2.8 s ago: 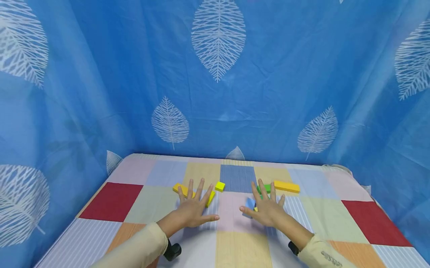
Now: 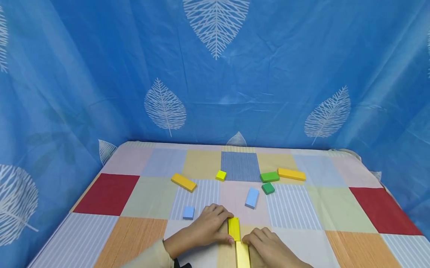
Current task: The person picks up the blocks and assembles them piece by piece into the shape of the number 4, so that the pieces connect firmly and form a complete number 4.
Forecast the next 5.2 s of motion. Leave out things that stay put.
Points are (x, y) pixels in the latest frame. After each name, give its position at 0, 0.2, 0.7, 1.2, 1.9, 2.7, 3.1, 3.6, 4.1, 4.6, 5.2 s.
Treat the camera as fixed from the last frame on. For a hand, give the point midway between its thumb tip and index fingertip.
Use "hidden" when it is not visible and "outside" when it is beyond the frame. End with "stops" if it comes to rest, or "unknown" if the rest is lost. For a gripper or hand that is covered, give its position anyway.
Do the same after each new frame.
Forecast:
small dark green square block: (268, 188) (268, 188) (268, 188) (268, 188) (268, 188) (267, 187) (267, 189) (253, 190) (237, 208) (234, 215) (234, 216)
left hand: (235, 231) (236, 228) (237, 227) (237, 228) (239, 246) (238, 249) stops
right hand: (244, 259) (243, 261) (241, 263) (238, 259) (254, 213) (267, 189) (269, 190) (255, 191) (240, 209) (236, 216) (238, 218)

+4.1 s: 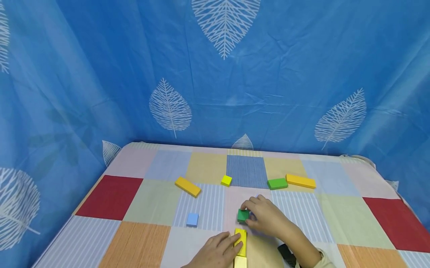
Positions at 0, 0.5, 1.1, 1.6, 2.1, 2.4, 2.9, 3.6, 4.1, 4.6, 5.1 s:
small dark green square block: (243, 216) (240, 222) stops
light blue rectangular block: (260, 205) (260, 205) (260, 205) (260, 205) (260, 205) (260, 205) (259, 212) (242, 209) stops
left hand: (244, 262) (245, 263) (244, 261) (242, 253) (242, 253) (243, 254) stops
right hand: (246, 216) (242, 224) (245, 226) (247, 227) (250, 218) (255, 209) (257, 212) (244, 210) stops

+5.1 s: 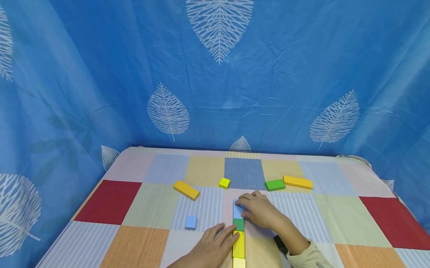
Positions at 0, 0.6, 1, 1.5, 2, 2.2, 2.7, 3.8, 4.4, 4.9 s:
light blue rectangular block: (238, 209) (238, 208) (238, 207) (238, 208) (238, 207) (238, 207) (238, 207) (243, 210) (253, 220) (252, 225)
left hand: (239, 256) (239, 246) stops
right hand: (240, 210) (246, 208) (246, 207) (244, 205) (263, 186) (279, 181) (279, 185) (246, 209) (258, 222) (256, 230)

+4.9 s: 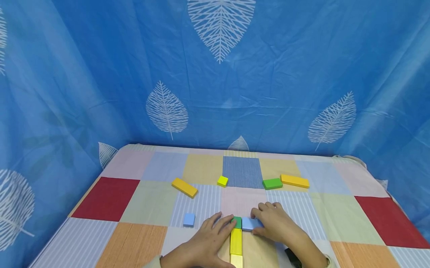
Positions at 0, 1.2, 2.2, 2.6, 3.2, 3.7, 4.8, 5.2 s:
long orange block: (295, 181) (295, 181) (295, 181) (284, 184) (288, 184) (290, 185) (261, 188) (237, 201)
right hand: (254, 229) (265, 197) (293, 182) (290, 182) (290, 181) (296, 186) (264, 188) (240, 203)

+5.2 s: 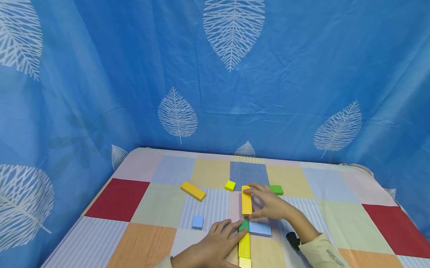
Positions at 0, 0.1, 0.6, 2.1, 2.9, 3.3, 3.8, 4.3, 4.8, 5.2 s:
green rectangular block: (275, 190) (275, 190) (275, 190) (275, 190) (275, 190) (275, 190) (275, 190) (279, 188) (270, 186) (255, 182)
left hand: (249, 251) (249, 251) (249, 251) (249, 251) (246, 245) (224, 216) (263, 191) (271, 192) (265, 193) (250, 186)
right hand: (248, 205) (247, 207) (245, 209) (247, 236) stops

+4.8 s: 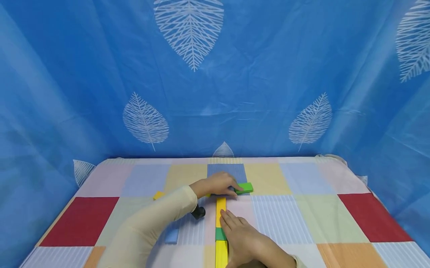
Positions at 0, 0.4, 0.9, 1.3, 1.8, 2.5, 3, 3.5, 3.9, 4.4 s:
green rectangular block: (244, 188) (228, 186) (201, 213) (201, 231) stops
small light blue square block: (172, 236) (172, 236) (172, 236) (172, 236) (172, 236) (172, 236) (172, 236) (173, 230) (182, 229) (185, 229)
left hand: (242, 195) (226, 190) (197, 219) (196, 237) (198, 237) (200, 232) (183, 233) (179, 234) (186, 231) (188, 231)

